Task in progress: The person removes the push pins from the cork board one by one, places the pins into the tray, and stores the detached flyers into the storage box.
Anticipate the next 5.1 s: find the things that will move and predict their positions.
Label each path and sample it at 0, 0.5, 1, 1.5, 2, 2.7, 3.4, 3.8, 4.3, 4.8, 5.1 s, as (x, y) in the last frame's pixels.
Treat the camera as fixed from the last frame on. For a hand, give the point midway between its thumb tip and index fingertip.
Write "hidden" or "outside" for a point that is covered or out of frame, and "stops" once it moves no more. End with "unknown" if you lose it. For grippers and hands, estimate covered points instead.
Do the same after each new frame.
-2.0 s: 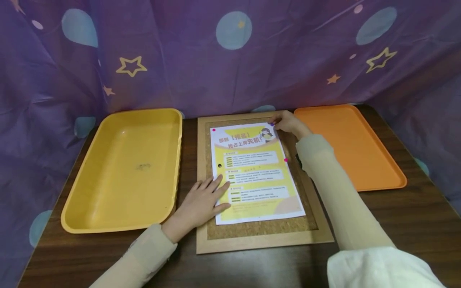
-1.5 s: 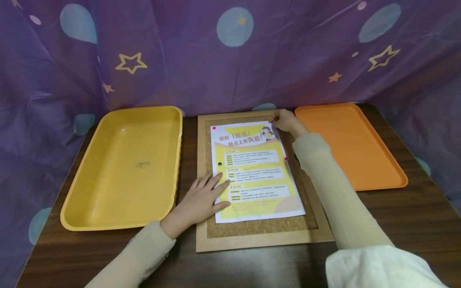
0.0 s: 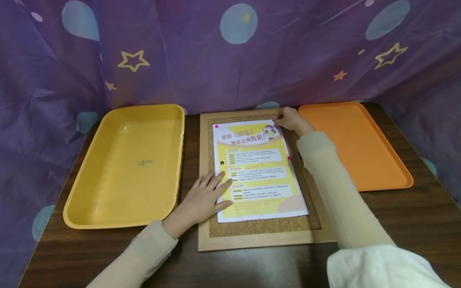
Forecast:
purple push pin: (274, 121) (276, 120) (275, 121) (275, 121) (275, 121) (288, 106) (321, 118) (334, 126) (344, 135) (341, 142) (339, 142)
right hand: (280, 122) (280, 123) (280, 123) (280, 123) (279, 122) (291, 108) (324, 118) (336, 127) (345, 136) (342, 140) (341, 141)

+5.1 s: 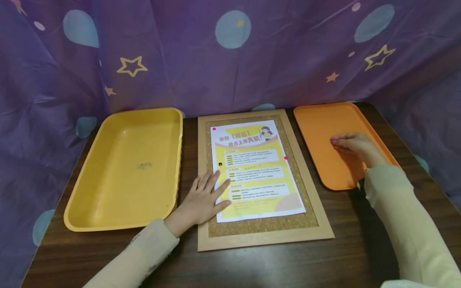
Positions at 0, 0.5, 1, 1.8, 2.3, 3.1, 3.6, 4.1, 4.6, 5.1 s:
right hand: (335, 140) (335, 140) (337, 137) (302, 140) (292, 152) (290, 156) stops

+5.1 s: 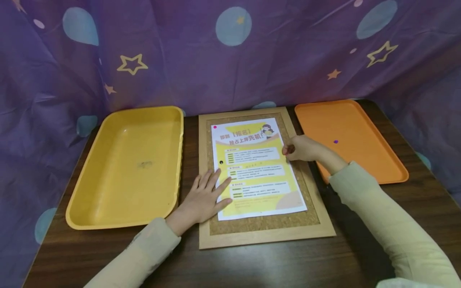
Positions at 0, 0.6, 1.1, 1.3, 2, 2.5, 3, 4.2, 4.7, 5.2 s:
pink push pin: (286, 154) (286, 154) (286, 154) (285, 154) (285, 154) (284, 151) (292, 145) (336, 129) (344, 135) (342, 141)
right hand: (290, 156) (291, 156) (292, 156) (292, 156) (290, 153) (288, 149) (297, 142) (339, 126) (348, 132) (346, 137)

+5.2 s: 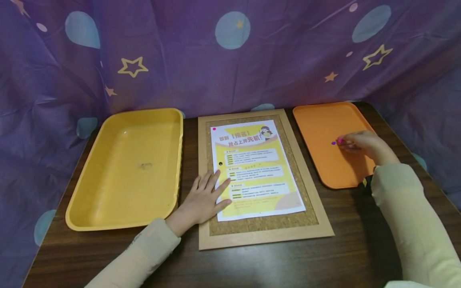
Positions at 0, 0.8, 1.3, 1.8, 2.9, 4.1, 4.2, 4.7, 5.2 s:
right hand: (343, 139) (337, 141) (343, 136) (317, 127) (238, 154) (230, 164) stops

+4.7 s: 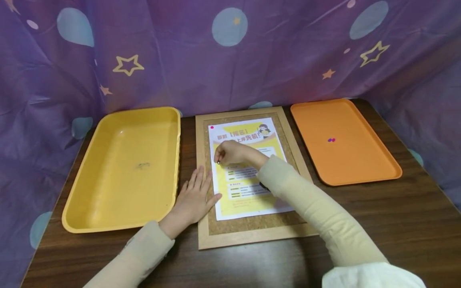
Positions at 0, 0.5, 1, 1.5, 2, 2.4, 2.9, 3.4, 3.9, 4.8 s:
black push pin: (218, 162) (218, 162) (218, 162) (218, 163) (218, 163) (218, 162) (218, 162) (218, 162) (234, 143) (298, 123)
right hand: (227, 163) (226, 164) (227, 164) (227, 164) (227, 164) (227, 164) (226, 164) (227, 161) (241, 141) (303, 122)

